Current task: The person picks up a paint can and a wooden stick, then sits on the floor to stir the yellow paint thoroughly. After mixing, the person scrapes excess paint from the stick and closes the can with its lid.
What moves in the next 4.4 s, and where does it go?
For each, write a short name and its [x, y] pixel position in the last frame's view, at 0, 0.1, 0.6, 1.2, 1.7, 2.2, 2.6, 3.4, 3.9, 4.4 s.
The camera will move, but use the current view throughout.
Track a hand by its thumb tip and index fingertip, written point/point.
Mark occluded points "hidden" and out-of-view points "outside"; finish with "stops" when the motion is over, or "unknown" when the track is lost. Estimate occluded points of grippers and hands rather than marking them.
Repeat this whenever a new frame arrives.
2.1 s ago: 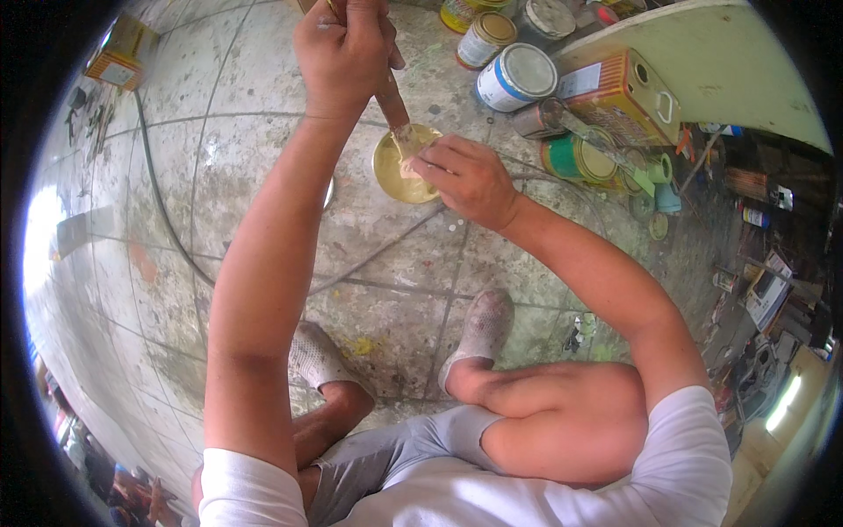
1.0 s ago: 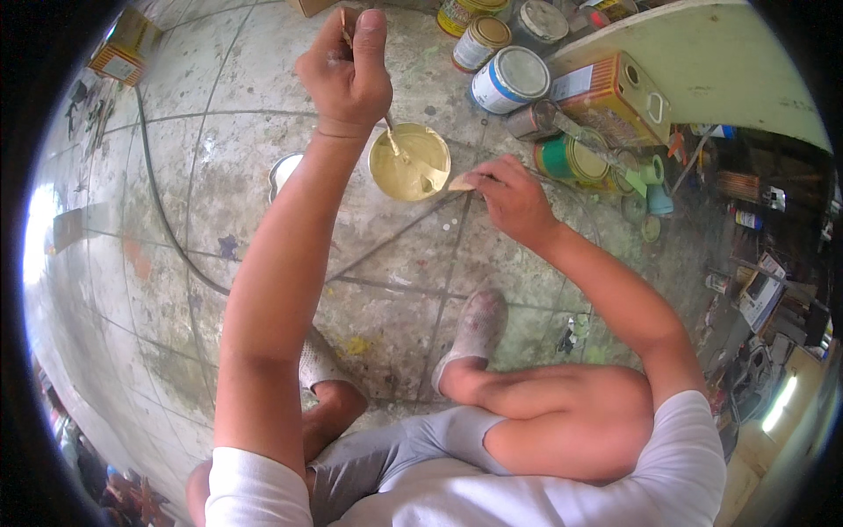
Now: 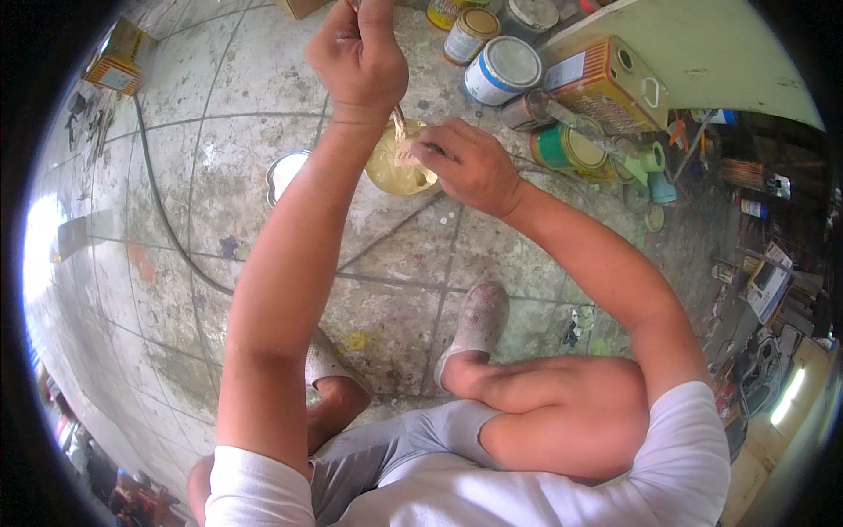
wooden stirring stick: [398, 116] [395, 111] [388, 101] [414, 101] [413, 105] [408, 95] [393, 95] [402, 112] [397, 94] [385, 110]
small flat paint scraper: [410, 152] [412, 158] [434, 175] [422, 108] [410, 136] [413, 163] [430, 173] [431, 151] [416, 161] [437, 152]
left hand: outside/[387, 23] outside/[383, 14] outside outside/[403, 9] outside/[399, 18] outside outside outside/[396, 11] outside outside/[358, 3]
right hand: [432, 168]/[419, 152] [432, 173]/[421, 159] [455, 186]/[443, 180] [435, 146]/[419, 128] [435, 167]/[419, 145] [438, 182]/[424, 163] [451, 180]/[433, 169] [465, 158]/[444, 144] [437, 178]/[422, 163] [460, 161]/[442, 155]

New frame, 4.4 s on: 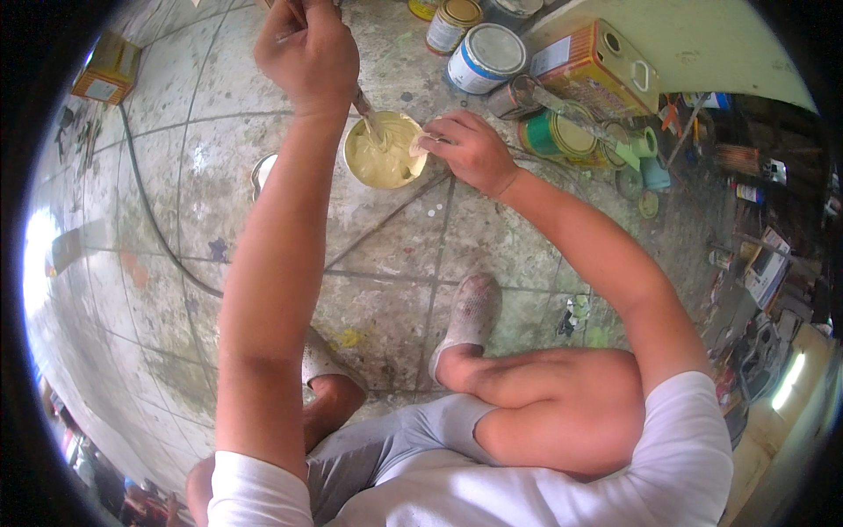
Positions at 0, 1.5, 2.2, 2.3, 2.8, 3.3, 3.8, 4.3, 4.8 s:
wooden stirring stick: [361, 103] [364, 103] [363, 110] [355, 110] [352, 104] [361, 105] [364, 89] [319, 82] [354, 105]
small flat paint scraper: [421, 144] [422, 143] [383, 148] [385, 159] [424, 139] [384, 135] [405, 161] [428, 154] [523, 172]
left hand: outside outside outside outside outside outside outside outside/[261, 4] [343, 3]/[349, 15]
right hand: [445, 152]/[427, 146] [445, 149]/[427, 145] [410, 157]/[394, 148] [413, 164]/[394, 155] [452, 144]/[433, 139] [422, 145]/[400, 136] [429, 169]/[412, 160] [445, 170]/[426, 162] [539, 189]/[525, 174]

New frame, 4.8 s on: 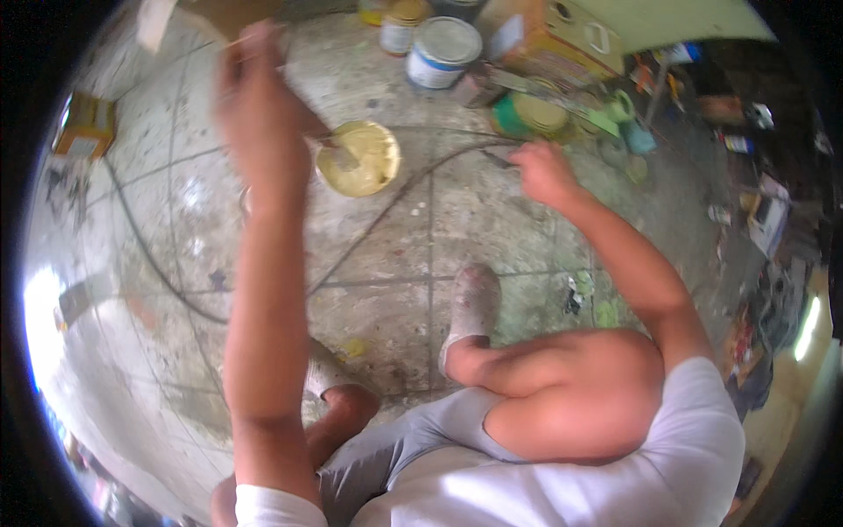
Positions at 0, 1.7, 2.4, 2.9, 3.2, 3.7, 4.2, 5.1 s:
wooden stirring stick: [310, 123] [551, 109] [548, 118] [555, 117] [555, 117] [555, 117] [555, 117] hidden
round metal can lid: [246, 202] [246, 202] [246, 202] [331, 220] [263, 147] [429, 102] [304, 139] hidden
left hand: [277, 32]/[288, 41] [256, 216]/[252, 210] [266, 216]/[257, 210] [285, 218]/[280, 214] [241, 188]/[233, 180] [349, 202]/[353, 194] [352, 182]/[327, 181] unknown
right hand: [518, 172]/[502, 159] [596, 113]/[588, 115] [589, 120]/[581, 128] [552, 151]/[560, 156] [460, 186]/[461, 188] [415, 148]/[419, 147] [369, 152]/[378, 122] unknown

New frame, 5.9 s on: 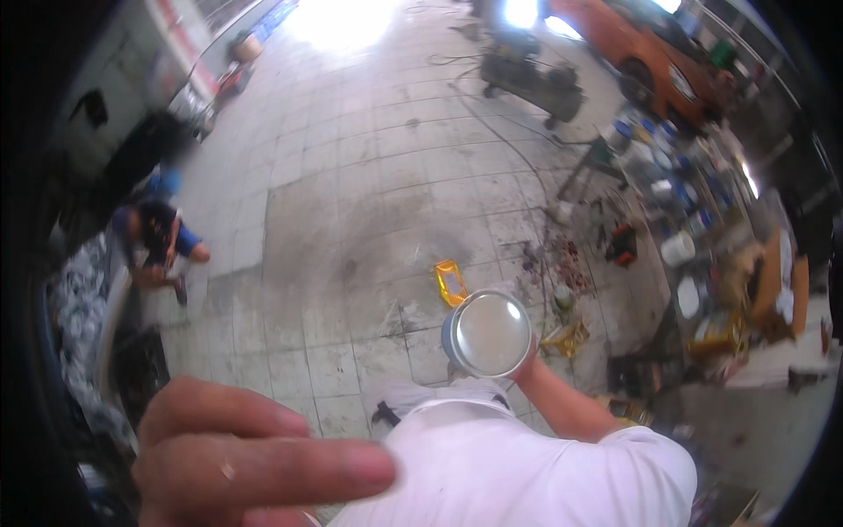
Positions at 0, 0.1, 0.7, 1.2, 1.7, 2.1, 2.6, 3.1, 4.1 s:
blue can of yellow paint: [486, 335] [476, 297] hidden hidden [380, 30] [372, 12] outside outside outside
round metal can lid: [493, 333] [483, 294] hidden hidden [382, 27] [374, 10] outside outside outside
left hand: outside [275, 394]/[255, 211] [343, 29]/[357, 12] [338, 20]/[342, 15] [307, 99]/[308, 103] [333, 10]/[334, 9] [296, 75]/[292, 81] [309, 23]/[307, 25] [312, 17]/[309, 19]
right hand: [520, 313]/[479, 305] [504, 283]/[468, 279] unknown

